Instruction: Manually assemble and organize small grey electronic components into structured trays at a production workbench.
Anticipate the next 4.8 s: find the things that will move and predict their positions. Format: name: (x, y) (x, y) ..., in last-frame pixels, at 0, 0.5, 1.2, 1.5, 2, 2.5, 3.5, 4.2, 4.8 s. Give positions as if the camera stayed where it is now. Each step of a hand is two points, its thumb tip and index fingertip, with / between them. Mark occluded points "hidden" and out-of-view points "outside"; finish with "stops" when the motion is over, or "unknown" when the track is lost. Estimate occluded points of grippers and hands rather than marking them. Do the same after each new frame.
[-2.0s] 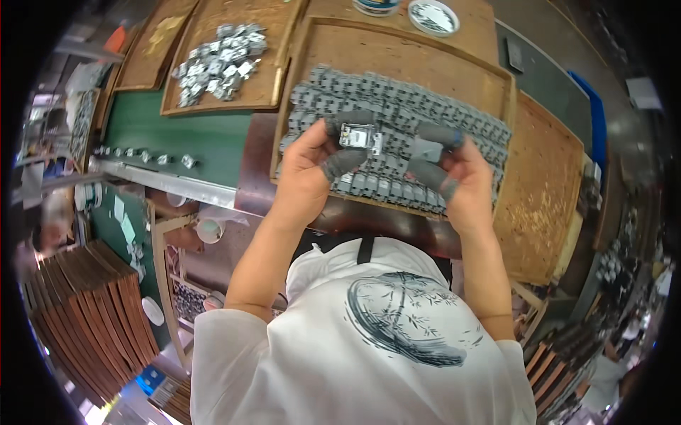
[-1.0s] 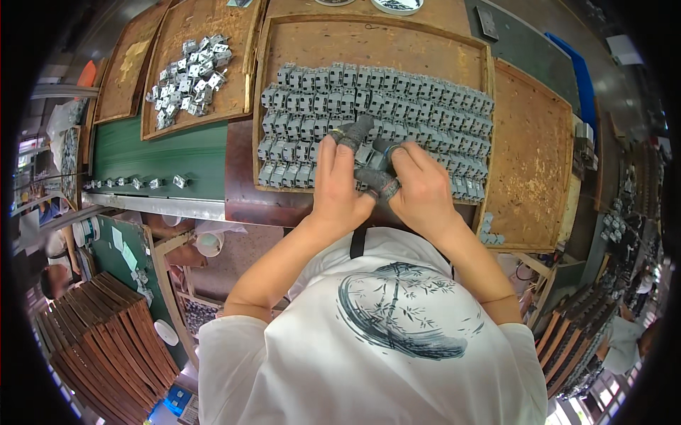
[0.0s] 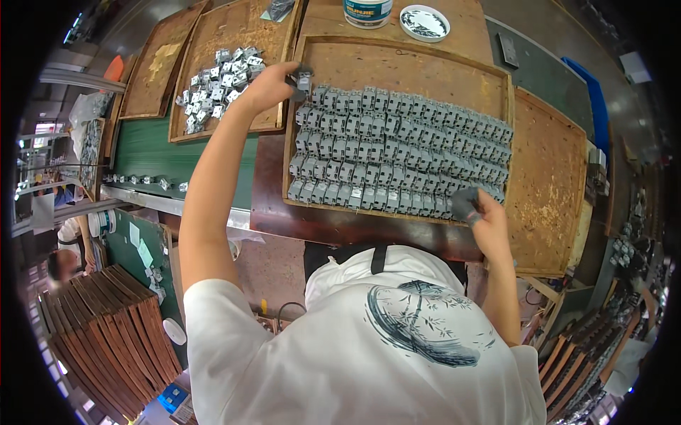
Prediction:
grey switch body with metal insert: (211, 189) (211, 189) (211, 189) (213, 189) (343, 174) (429, 192) (457, 202) (496, 104) (507, 115)
grey plastic cover: hidden hidden (521, 263) (531, 231) (457, 184) (441, 195) (457, 205) (494, 107) hidden
left hand: (291, 89)/(306, 71) (292, 91)/(312, 71) (205, 166)/(200, 158) (224, 179)/(217, 178) (343, 181)/(339, 149) (420, 205)/(431, 175) (445, 219)/(466, 177) (495, 105)/(497, 98) (454, 164)/(468, 141)
right hand: (464, 209)/(459, 199) (517, 268)/(525, 261) (524, 265)/(532, 256) (536, 237)/(538, 225) (451, 195)/(455, 171) (442, 208)/(455, 193) (444, 212)/(449, 189) (515, 250)/(518, 241) (501, 252)/(506, 243)

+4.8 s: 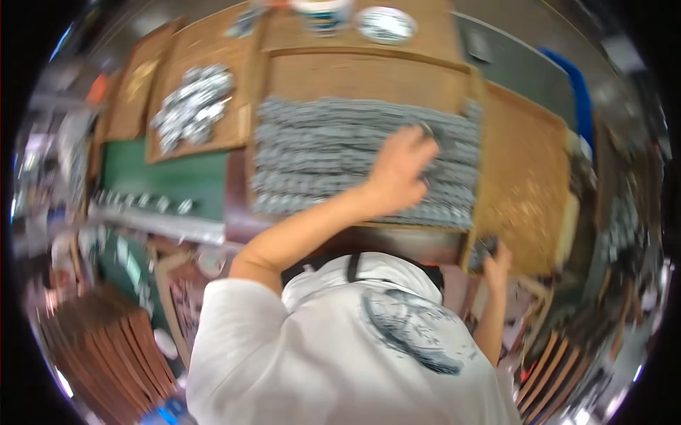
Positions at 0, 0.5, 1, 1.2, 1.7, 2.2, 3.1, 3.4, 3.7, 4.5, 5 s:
grey switch body with metal insert: (186, 205) (197, 198) (209, 191) (228, 179) (341, 178) (372, 168) (412, 191) (426, 189) (460, 208) (469, 111) (469, 111)
grey plastic cover: (486, 248) (511, 217) (475, 205) (472, 204) (459, 191) (423, 179) (426, 196) (433, 196) (464, 214) hidden hidden
grey switch body with metal insert: (163, 203) (163, 203) (163, 203) (163, 203) (163, 203) (163, 203) (163, 203) (163, 203) (163, 203) (163, 203) (183, 193)
grey plastic cover: hidden hidden hidden hidden hidden hidden hidden hidden hidden (480, 267) (512, 231)
left hand: (419, 169)/(430, 144) (205, 188)/(195, 192) (210, 193)/(201, 188) (233, 185)/(222, 173) (356, 182)/(346, 155) (368, 186)/(371, 151) (406, 207)/(421, 178) (413, 207)/(439, 166) (456, 226)/(483, 191) (453, 111)/(460, 86) (202, 178)/(191, 172)
right hand: (482, 254)/(487, 244) (513, 221)/(511, 205) (475, 199)/(473, 190) (469, 198)/(468, 188) (458, 190)/(456, 175) (419, 194)/(430, 168) (427, 209)/(438, 198) (427, 208)/(438, 192) (451, 219)/(452, 197) (481, 271)/(490, 262) (513, 230)/(514, 218)

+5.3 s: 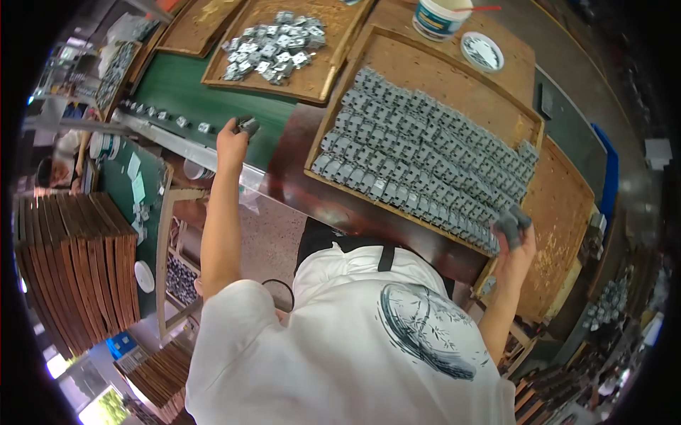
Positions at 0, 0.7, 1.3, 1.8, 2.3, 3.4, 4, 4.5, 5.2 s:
grey switch body with metal insert: (245, 126) (475, 208) (484, 221) (515, 126) (518, 141) stops
grey plastic cover: (512, 225) (477, 214) (482, 226) (508, 129) hidden hidden hidden hidden hidden
grey switch body with metal insert: (204, 127) (204, 127) (204, 127) (204, 127) (204, 127) (268, 114) (491, 208) (487, 207) (521, 139)
grey plastic cover: hidden hidden hidden hidden (482, 280) (505, 220) (488, 222) (481, 212) (510, 140)
left hand: (250, 127)/(248, 119) (458, 217)/(476, 194) (469, 234)/(504, 204) (507, 130)/(515, 120) (502, 130)/(517, 110) (263, 121)/(267, 106) (470, 218)/(480, 188) (457, 224)/(491, 185) (507, 140)/(524, 128)
right hand: (510, 223)/(516, 208) (476, 228)/(489, 215) (469, 232)/(475, 217) (511, 257)/(513, 247) (483, 288)/(489, 278) (504, 224)/(510, 208) (484, 234)/(499, 219) (479, 226)/(490, 218) (505, 277)/(508, 273)

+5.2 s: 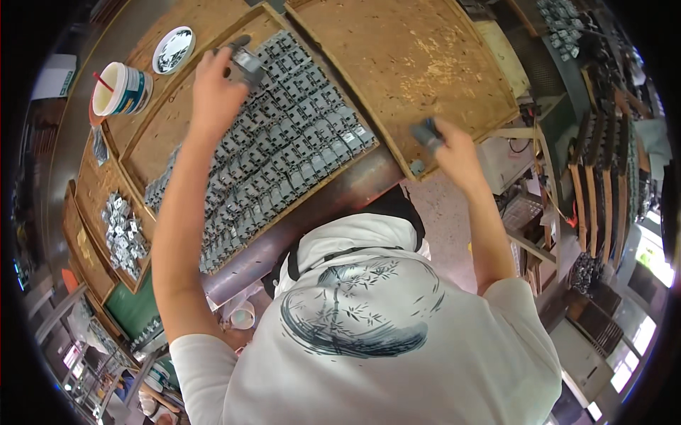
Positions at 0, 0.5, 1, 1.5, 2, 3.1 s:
grey plastic cover: (251, 71) (263, 63) hidden hidden hidden hidden
grey switch body with metal insert: (160, 319) (160, 319) (160, 319) (172, 307) (168, 320) (257, 217)
grey plastic cover: hidden (430, 170) (436, 131) (309, 140) (205, 247) (296, 193)
left hand: (249, 76)/(245, 47) (257, 64)/(261, 52) (197, 200)/(175, 192) (174, 297)/(174, 302) (192, 289)/(177, 273) (298, 216)/(266, 177)
right hand: (420, 142)/(423, 132) (437, 173)/(438, 162) (434, 128)/(432, 117) (302, 143)/(294, 126) (212, 257)/(201, 238) (282, 215)/(290, 189)

